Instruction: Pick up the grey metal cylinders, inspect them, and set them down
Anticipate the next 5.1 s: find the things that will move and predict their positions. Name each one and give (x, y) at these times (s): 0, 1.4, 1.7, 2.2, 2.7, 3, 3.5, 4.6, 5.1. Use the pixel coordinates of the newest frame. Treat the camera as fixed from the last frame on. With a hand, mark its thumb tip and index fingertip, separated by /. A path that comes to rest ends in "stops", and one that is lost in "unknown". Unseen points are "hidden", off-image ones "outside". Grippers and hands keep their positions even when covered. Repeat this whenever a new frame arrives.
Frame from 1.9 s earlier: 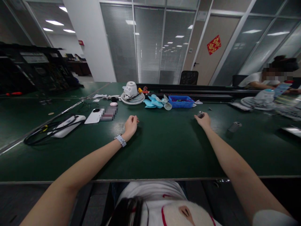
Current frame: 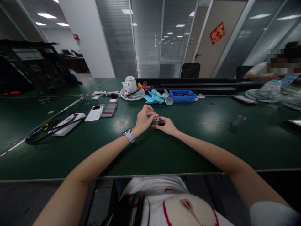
grey metal cylinder: (156, 121) hidden (196, 110) (196, 110) (196, 110) (196, 110) (196, 110) (181, 108) (159, 124)
left hand: (156, 114)/(153, 110) (133, 111)/(133, 115) (135, 113)/(136, 117) (136, 113)/(136, 118) (137, 113)/(136, 118) (137, 113)/(136, 118) (137, 114)/(137, 118) (139, 114)/(138, 119) (156, 126)/(160, 120)
right hand: (153, 127)/(153, 121) (186, 107)/(194, 99) (147, 130)/(143, 126) (177, 111)/(173, 110) (201, 105)/(197, 105) (200, 105)/(195, 106) (197, 105)/(200, 103) (179, 109)/(183, 106) (155, 130)/(157, 124)

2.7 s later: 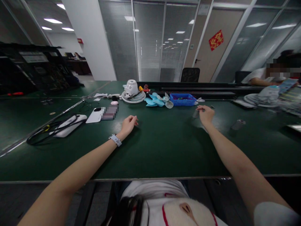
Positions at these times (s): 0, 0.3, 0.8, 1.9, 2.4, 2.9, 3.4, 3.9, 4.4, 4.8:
grey metal cylinder: (196, 114) (196, 114) (196, 114) (181, 111) (160, 127) (157, 128) (156, 129) (194, 110) (195, 112) (196, 113)
left hand: (138, 116)/(137, 121) (138, 116)/(137, 121) (138, 116)/(138, 121) (140, 117)/(139, 122) (156, 129)/(161, 123) (158, 125)/(155, 123) (151, 130)/(148, 125) (138, 118)/(136, 118) (139, 119)/(137, 119) (140, 120)/(137, 120)
right hand: (201, 108)/(197, 109) (200, 109)/(195, 110) (197, 108)/(200, 106) (179, 112)/(183, 110) (156, 132)/(157, 126) (155, 135)/(157, 129) (154, 136)/(156, 129) (189, 110)/(195, 109) (178, 114)/(182, 107) (152, 134)/(145, 131)

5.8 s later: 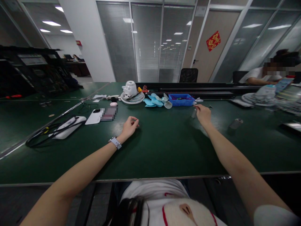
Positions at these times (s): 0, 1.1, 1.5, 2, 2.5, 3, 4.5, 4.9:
grey metal cylinder: (194, 114) (194, 114) (194, 114) (194, 114) (195, 113) (194, 113) (155, 126) (193, 110)
left hand: (139, 121)/(137, 121) (139, 121)/(137, 121) (138, 121)/(137, 121) (139, 121)/(137, 121) (139, 121)/(137, 121) (139, 121)/(137, 120) (149, 130)/(147, 125) (138, 116)/(136, 118)
right hand: (198, 108)/(194, 106) (196, 107)/(196, 105) (197, 106)/(198, 105) (197, 107)/(199, 106) (191, 113)/(197, 111) (191, 112)/(196, 111) (153, 132)/(156, 125) (189, 112)/(194, 109)

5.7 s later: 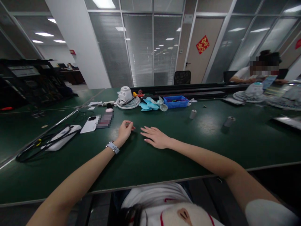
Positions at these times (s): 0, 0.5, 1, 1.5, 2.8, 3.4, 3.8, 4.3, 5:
grey metal cylinder: (193, 114) (193, 114) (193, 114) (193, 114) (189, 114) (152, 129) (152, 129) (152, 129) (195, 113)
left hand: (133, 122)/(131, 123) (133, 123)/(130, 123) (134, 124)/(131, 123) (134, 124)/(131, 123) (134, 124)/(131, 123) (150, 127)/(152, 124) (150, 125)/(152, 125) (146, 131)/(144, 130) (138, 124)/(135, 125)
right hand: (146, 140)/(140, 134) (169, 117)/(165, 115) (195, 109)/(194, 108) (194, 110)/(194, 109) (185, 114)/(190, 112) (151, 134)/(153, 128) (151, 134)/(153, 128) (150, 134)/(152, 128) (192, 113)/(197, 111)

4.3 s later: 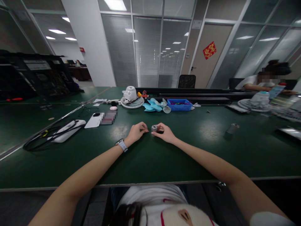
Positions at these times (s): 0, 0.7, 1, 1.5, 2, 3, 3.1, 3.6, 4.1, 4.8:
grey metal cylinder: (154, 129) (198, 117) (198, 117) (196, 118) (196, 118) (196, 118) (196, 118) (197, 117) (197, 117) (155, 126)
left hand: (148, 131)/(147, 130) (141, 123)/(138, 124) (140, 123)/(136, 123) (140, 123)/(136, 122) unknown
right hand: (152, 135)/(154, 129) (195, 117)/(200, 115) (186, 116)/(194, 109) (150, 136)/(142, 134) (196, 113)/(191, 112) (196, 113)/(200, 110) (194, 115)/(202, 112) (193, 117)/(200, 117) (194, 117)/(200, 117) (153, 131)/(154, 125)

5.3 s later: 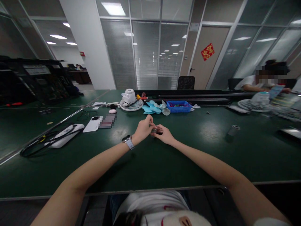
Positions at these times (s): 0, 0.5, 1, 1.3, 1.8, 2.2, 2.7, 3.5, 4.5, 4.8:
grey metal cylinder: (154, 131) (154, 130) (193, 118) stops
left hand: (154, 126)/(153, 122) (148, 133)/(144, 129) (143, 126)/(140, 124) (127, 120)/(126, 122) (130, 121)/(129, 123) stops
right hand: (151, 136)/(153, 130) (153, 134)/(154, 128) (190, 118)/(195, 118) (175, 120)/(178, 113) (151, 136)/(143, 136) (178, 120)/(170, 118) (194, 115)/(189, 112) (194, 115)/(189, 111) (192, 113)/(195, 110) (192, 114)/(194, 112)

